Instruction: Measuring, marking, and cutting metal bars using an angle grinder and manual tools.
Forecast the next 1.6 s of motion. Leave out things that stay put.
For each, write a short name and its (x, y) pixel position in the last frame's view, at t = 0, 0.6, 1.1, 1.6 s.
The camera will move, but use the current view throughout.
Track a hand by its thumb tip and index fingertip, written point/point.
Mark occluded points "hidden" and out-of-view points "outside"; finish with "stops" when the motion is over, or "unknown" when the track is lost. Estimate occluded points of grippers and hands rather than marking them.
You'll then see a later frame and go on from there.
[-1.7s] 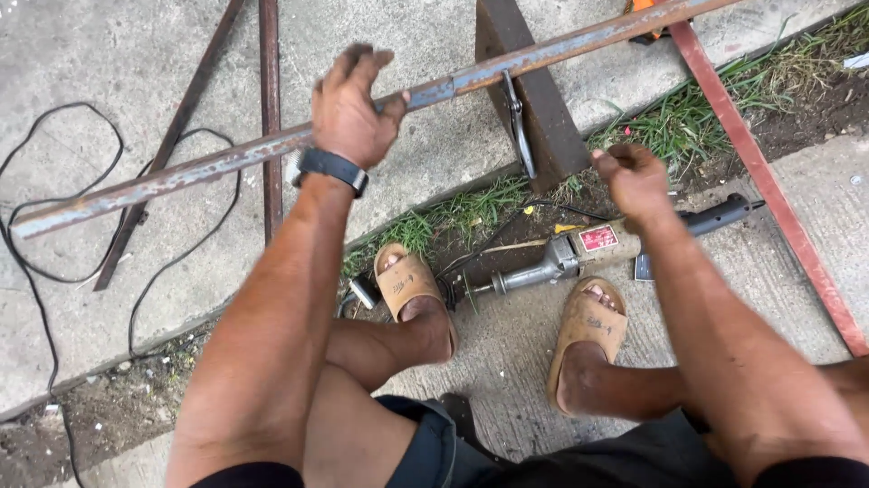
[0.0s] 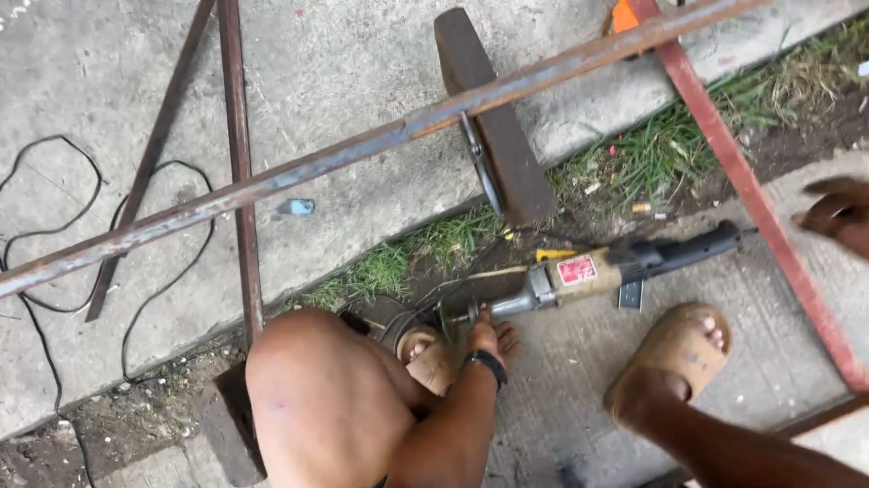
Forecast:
straight grinder with green disc: (570, 277) (575, 272) (580, 233) (608, 81)
left hand: (481, 309)/(492, 307) (507, 286)/(504, 285) (481, 256)/(478, 254) (491, 94)/(474, 99)
right hand: (798, 224)/(806, 188) (705, 258)/(672, 224) (681, 205)/(647, 159) (703, 35)/(683, 50)

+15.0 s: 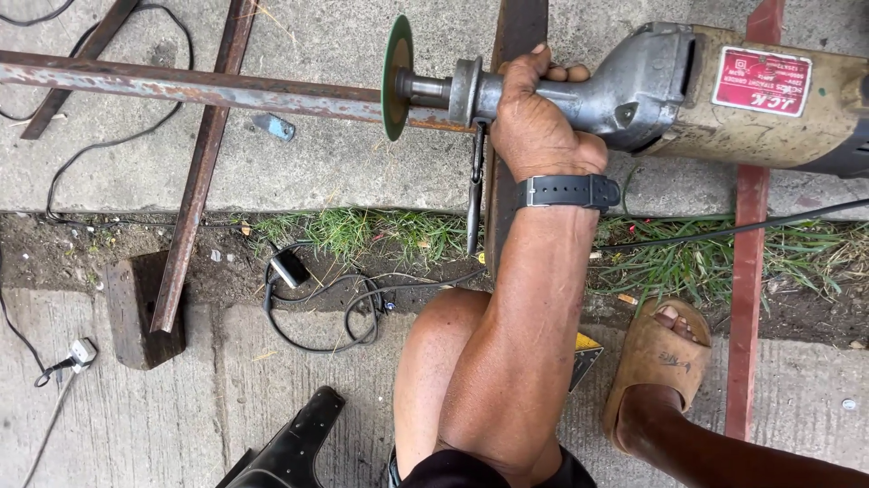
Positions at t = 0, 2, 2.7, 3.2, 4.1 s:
straight grinder with green disc: (706, 95) (639, 127) (661, 184) (658, 200) (470, 249)
long rusty angle bar with locking pliers clamped on: (455, 113) (498, 102) (515, 61) (532, 59) (506, 54)
long dark wooden block: (519, 41) (519, 41) (519, 41) (519, 41) (477, 99)
left hand: (538, 57)/(532, 53) (469, 61)/(463, 53) (543, 86)/(535, 69) (555, 100)/(543, 85) (357, 190)/(351, 161)

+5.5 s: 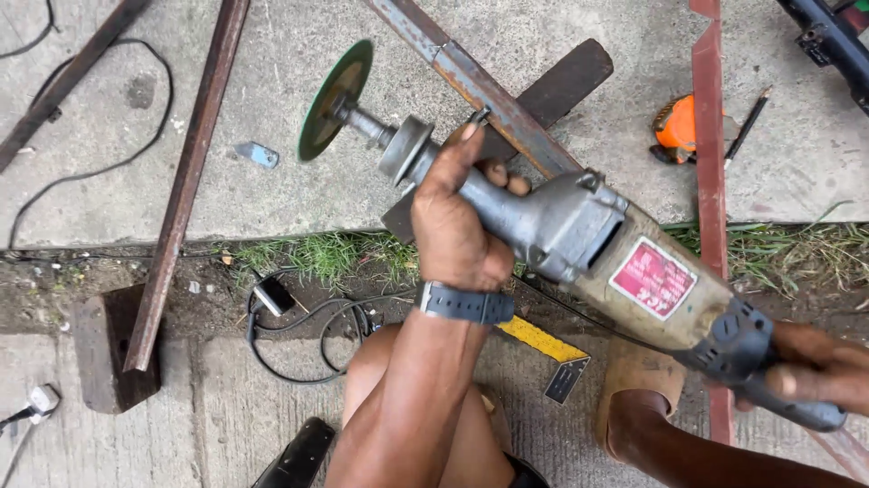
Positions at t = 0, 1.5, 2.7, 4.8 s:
straight grinder with green disc: (607, 253) (663, 184) (665, 184) (668, 179)
left hand: (477, 137)/(480, 127) (588, 94)/(559, 97) (588, 100)/(562, 96) (583, 107)/(560, 92)
right hand: (755, 390)/(717, 334) (738, 359)/(748, 321) (735, 364)/(771, 306) unknown

